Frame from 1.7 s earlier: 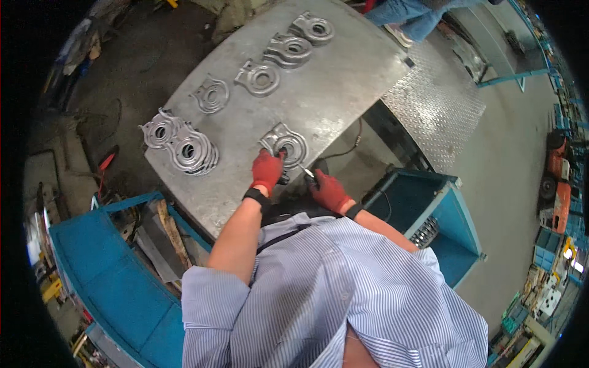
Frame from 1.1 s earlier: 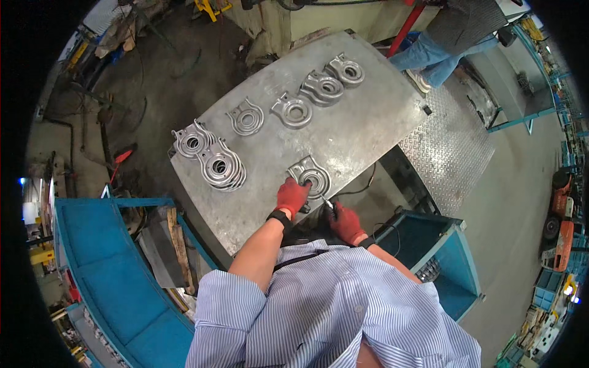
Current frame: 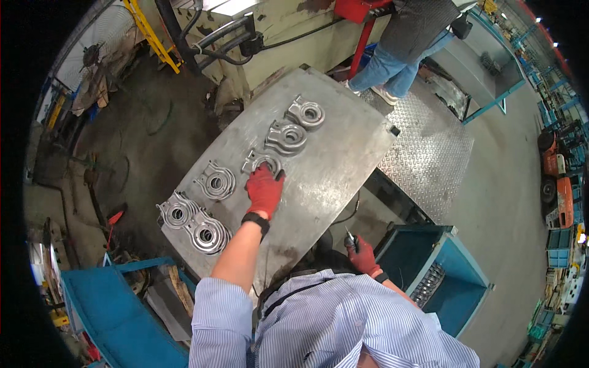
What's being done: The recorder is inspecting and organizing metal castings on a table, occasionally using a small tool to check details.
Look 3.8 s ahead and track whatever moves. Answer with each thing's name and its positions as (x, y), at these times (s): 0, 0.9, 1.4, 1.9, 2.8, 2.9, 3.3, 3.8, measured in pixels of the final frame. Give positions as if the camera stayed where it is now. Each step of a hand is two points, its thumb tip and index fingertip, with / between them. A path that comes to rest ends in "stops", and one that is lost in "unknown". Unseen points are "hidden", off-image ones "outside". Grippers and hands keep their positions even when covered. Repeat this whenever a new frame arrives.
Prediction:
small pneumatic die grinder: (352, 242) (349, 249) (327, 253) (320, 250) stops
ring-shaped metal casting: (263, 166) (286, 206) (296, 222) stops
left hand: (283, 174)/(265, 168) (277, 219)/(279, 210) (291, 229)/(276, 236) stops
right hand: (348, 247)/(353, 237) (347, 253)/(352, 244) (326, 262)/(330, 248) (319, 258)/(323, 246) stops

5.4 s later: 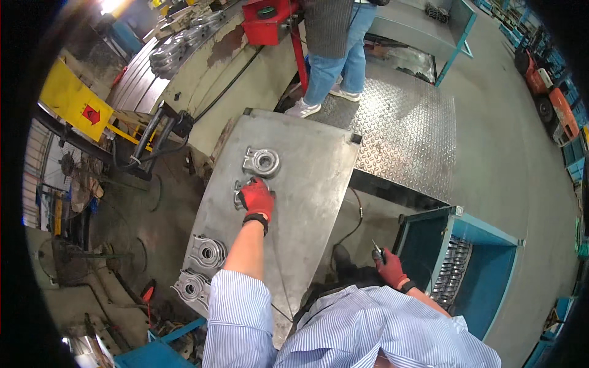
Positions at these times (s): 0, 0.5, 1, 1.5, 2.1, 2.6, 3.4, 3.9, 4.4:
small pneumatic die grinder: (379, 253) (367, 254) (342, 270) (319, 279) (323, 278) (324, 277) (322, 277) (330, 269) (362, 260)
ring-shaped metal casting: (250, 193) (256, 222) (285, 266) (290, 263) (291, 264) (293, 261) (293, 261) (285, 264) (203, 248)
left hand: (273, 193)/(256, 179) (250, 231)/(242, 224) (290, 285)/(294, 285) (290, 270)/(281, 275) (292, 271)/(283, 271) (293, 268)/(284, 270) (292, 268)/(282, 272) (285, 268)/(278, 271) (202, 253)/(204, 257)
right hand: (377, 258)/(379, 252) (363, 261)/(367, 251) (342, 279)/(342, 265) (322, 286)/(321, 272) (326, 285)/(326, 273) (324, 285)/(326, 273) (320, 285)/(324, 274) (330, 276)/(332, 265) (356, 265)/(359, 257)

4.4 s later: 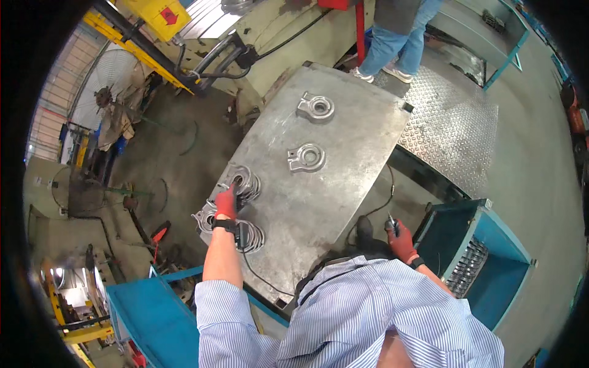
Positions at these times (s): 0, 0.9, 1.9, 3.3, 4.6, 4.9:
small pneumatic die grinder: (394, 226) (408, 233) (358, 232) (357, 233) (386, 227) (394, 226)
ring-shaped metal casting: (308, 157) (305, 156) (317, 206) (329, 212) (280, 192) (232, 182)
left hand: (236, 185)/(236, 190) (327, 157)/(311, 136) (311, 216)/(291, 213) (327, 216)/(313, 214) (280, 197)/(276, 199) (227, 192)/(223, 190)
right hand: (387, 229)/(392, 223) (403, 235)/(408, 229) (358, 239)/(361, 228) (355, 242)/(359, 230) (383, 232)/(386, 222) (389, 230)/(393, 221)

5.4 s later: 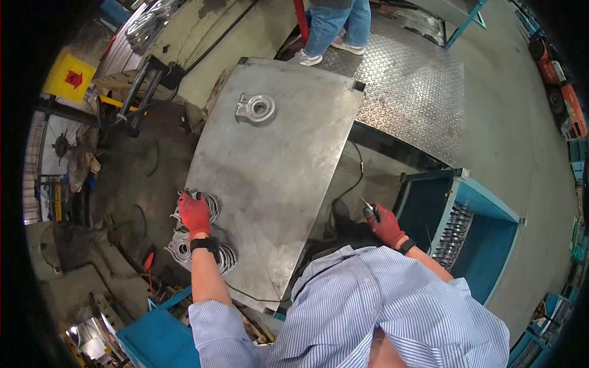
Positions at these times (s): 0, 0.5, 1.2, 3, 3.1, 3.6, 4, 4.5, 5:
small pneumatic die grinder: (372, 211) (390, 214) (400, 214) (335, 244) (327, 249) (315, 248) stops
ring-shaped metal casting: (258, 109) (258, 107) (261, 119) (281, 233) (282, 236) (282, 229) stops
ring-shaped metal casting: hidden hidden (263, 122) (283, 199) stops
left hand: (203, 192)/(188, 191) (278, 114)/(259, 96) (278, 120)/(249, 109) (276, 244)/(280, 246) (278, 246)/(285, 249) (284, 237)/(280, 246) stops
right hand: (371, 216)/(374, 208) (385, 220)/(391, 210) (395, 218)/(399, 212) (338, 253)/(336, 239) (329, 257)/(325, 243) (318, 256)/(316, 243) stops

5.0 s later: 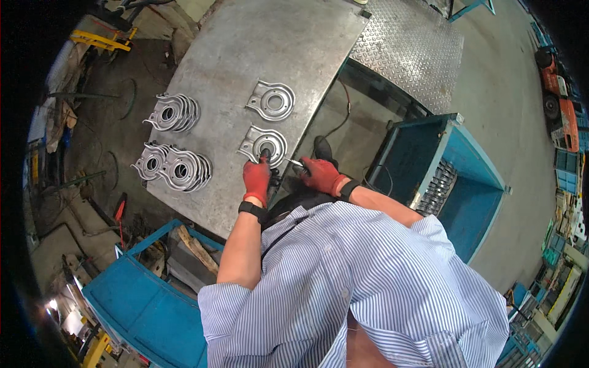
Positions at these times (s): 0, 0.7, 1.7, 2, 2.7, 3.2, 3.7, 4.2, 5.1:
small pneumatic die grinder: (300, 166) (316, 153) (340, 147) (343, 145) (359, 140) (326, 147) (316, 143) stops
ring-shaped metal casting: (265, 147) (261, 148) (154, 162) (148, 159) stops
ring-shaped metal casting: (272, 101) (272, 101) (272, 101) (272, 101) (271, 106) (277, 128) stops
left hand: (266, 153)/(260, 165) (258, 156)/(256, 163) (150, 170)/(136, 183) (167, 139)/(152, 141) (268, 115)/(253, 128) (273, 137)/(266, 148) (278, 131)/(263, 131) stops
right hand: (301, 175)/(303, 159) (315, 162)/(315, 147) (336, 155)/(338, 142) (340, 152)/(342, 143) (355, 146)/(359, 134) (327, 154)/(326, 139) (317, 151)/(319, 138) stops

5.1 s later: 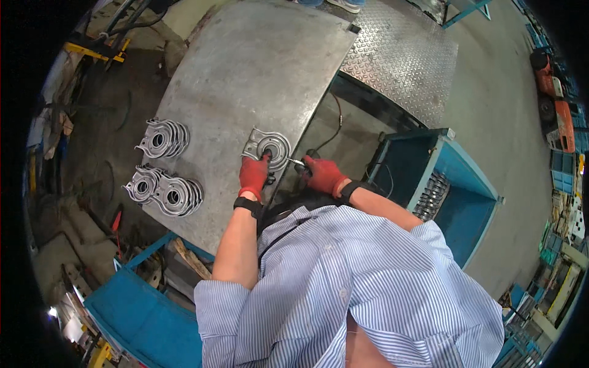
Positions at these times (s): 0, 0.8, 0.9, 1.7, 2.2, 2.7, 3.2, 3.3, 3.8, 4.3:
small pneumatic die grinder: (302, 165) (345, 148) (344, 149) (352, 147) (344, 156) (340, 133) (388, 107) (395, 106) (403, 108) (402, 111)
ring-shaped metal casting: (269, 150) (210, 168) (200, 173) (141, 178) (139, 181) (139, 181) hidden hidden hidden hidden
left hand: (269, 154)/(254, 153) (215, 177)/(202, 180) (200, 180)/(190, 185) (140, 179)/(128, 193) (126, 181)/(107, 192) (117, 66)/(100, 65) unknown
right hand: (303, 175)/(305, 160) (339, 157)/(341, 144) (340, 158)/(341, 144) (348, 156)/(350, 149) (338, 161)/(342, 151) (338, 141)/(343, 132) (382, 111)/(385, 107) (390, 109)/(393, 108) (400, 109)/(403, 113) (397, 109)/(398, 110)

